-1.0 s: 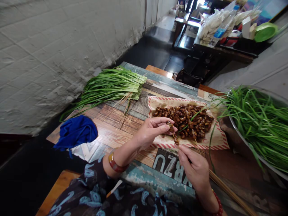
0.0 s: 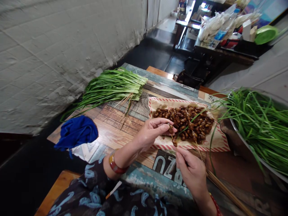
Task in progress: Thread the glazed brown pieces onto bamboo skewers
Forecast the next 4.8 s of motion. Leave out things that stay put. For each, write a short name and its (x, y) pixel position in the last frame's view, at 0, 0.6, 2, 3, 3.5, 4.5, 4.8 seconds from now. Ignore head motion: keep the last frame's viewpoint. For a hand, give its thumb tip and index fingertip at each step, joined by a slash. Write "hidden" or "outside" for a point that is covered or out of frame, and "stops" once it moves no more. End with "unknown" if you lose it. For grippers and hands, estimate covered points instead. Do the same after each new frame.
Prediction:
bamboo skewer with glazed pieces: (174, 140) (173, 140) (175, 136) (173, 135) (184, 131) (181, 133) (180, 136)
glazed brown piece: (171, 129) (171, 129) (174, 129) (173, 131) (184, 131) (180, 132) (179, 135)
left hand: (172, 127)/(173, 125) (171, 126)/(173, 125) (172, 125)/(178, 121) (177, 129)/(179, 127) (159, 112)/(160, 111) (170, 123)/(168, 121) (168, 123)/(167, 117)
right hand: (178, 154)/(172, 149) (178, 153)/(173, 149) (179, 151)/(173, 147) (177, 149)/(171, 149) (187, 148)/(183, 149) (186, 149)/(182, 151) (186, 152)/(182, 155)

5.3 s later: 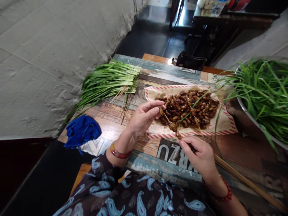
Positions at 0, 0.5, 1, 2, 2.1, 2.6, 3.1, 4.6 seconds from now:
bamboo skewer with glazed pieces: (172, 126) (172, 126) (172, 126) (167, 132) stops
glazed brown piece: (173, 127) (172, 127) (172, 127) (167, 133) stops
glazed brown piece: (161, 111) (162, 109) (161, 109) (154, 118) (156, 118) (157, 119) (157, 119) (158, 122)
left hand: (161, 110)/(163, 105) (161, 108)/(163, 104) (161, 108)/(162, 104) (155, 118)/(154, 111) (156, 119)/(156, 112) (157, 119)/(158, 113) (157, 119)/(158, 113) (158, 122)/(159, 115)
right hand: (182, 142)/(179, 146) (182, 142)/(178, 146) (181, 143)/(178, 147) (179, 149)/(176, 153) (180, 150)/(177, 153) (179, 149)/(177, 153) stops

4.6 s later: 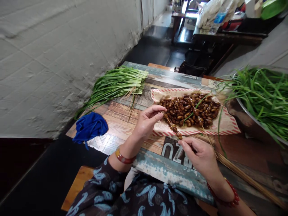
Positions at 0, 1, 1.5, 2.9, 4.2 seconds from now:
glazed brown piece: (173, 127) (173, 127) (173, 127) (171, 124) (170, 121)
right hand: (183, 142)/(181, 147) (181, 141)/(179, 143) (180, 140)/(177, 142) (179, 139)/(175, 141) (178, 137)/(175, 141)

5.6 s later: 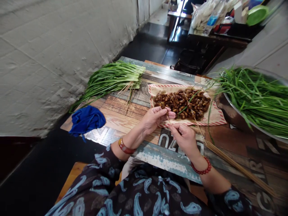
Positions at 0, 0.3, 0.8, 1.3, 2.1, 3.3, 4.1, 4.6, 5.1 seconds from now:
glazed brown piece: (162, 106) (166, 111) (169, 114) (162, 106) (163, 106) (166, 109) (163, 106) stops
left hand: (168, 110)/(170, 111) (167, 110)/(172, 111) (170, 113)/(175, 115) (163, 105)/(164, 104) (163, 105)/(167, 103) (170, 113)/(171, 111) (172, 113)/(171, 113) (163, 105)/(166, 101) (165, 107)/(166, 107)

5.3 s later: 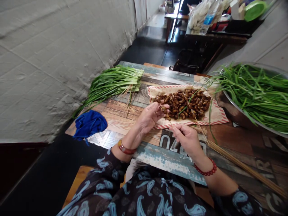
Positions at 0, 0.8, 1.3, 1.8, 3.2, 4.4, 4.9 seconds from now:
bamboo skewer with glazed pieces: (167, 116) (169, 116) (175, 116) (174, 116) (175, 116) (205, 100) (212, 107)
glazed brown piece: (164, 110) (164, 109) (168, 111) (169, 111) (167, 111) (184, 90) hidden
glazed brown piece: (160, 106) (160, 103) (165, 107) (166, 108) (165, 107) (180, 82) hidden
left hand: (160, 104)/(164, 103) (160, 105)/(165, 103) (170, 117)/(173, 110) (171, 115)/(170, 112) (167, 109)/(169, 107) (151, 97)/(152, 96) (154, 98)/(154, 98)
right hand: (172, 128)/(170, 132) (173, 127)/(171, 133) (174, 126)/(172, 130) (174, 127)/(172, 130) (173, 126)/(172, 133) (196, 117)/(193, 119) (208, 116)/(206, 121)

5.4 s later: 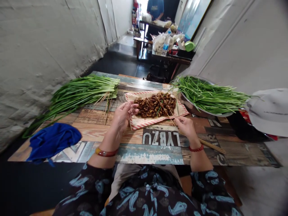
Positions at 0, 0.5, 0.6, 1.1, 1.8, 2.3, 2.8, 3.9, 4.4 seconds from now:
bamboo skewer with glazed pieces: (169, 109) (171, 108) (171, 108) (171, 108) (171, 108) (171, 108) (171, 110) (173, 107) (176, 110)
metal bowl of green chives: (208, 96) (208, 96) (208, 96) (204, 94) (213, 101) stops
bamboo skewer with glazed pieces: (165, 112) (165, 112) (165, 112) (165, 112) (165, 112) (165, 112) (165, 112) (171, 109) (174, 111)
left hand: (132, 102)/(133, 102) (129, 101)/(130, 100) (129, 102)/(126, 99) (133, 108)/(129, 100) stops
right hand: (176, 118)/(175, 123) (187, 114)/(185, 112) (189, 112)/(185, 110) (196, 108)/(200, 103) (196, 105)/(199, 109) (183, 113)/(182, 115) (174, 119)/(173, 122) (176, 113)/(176, 117) (177, 95)/(175, 93)

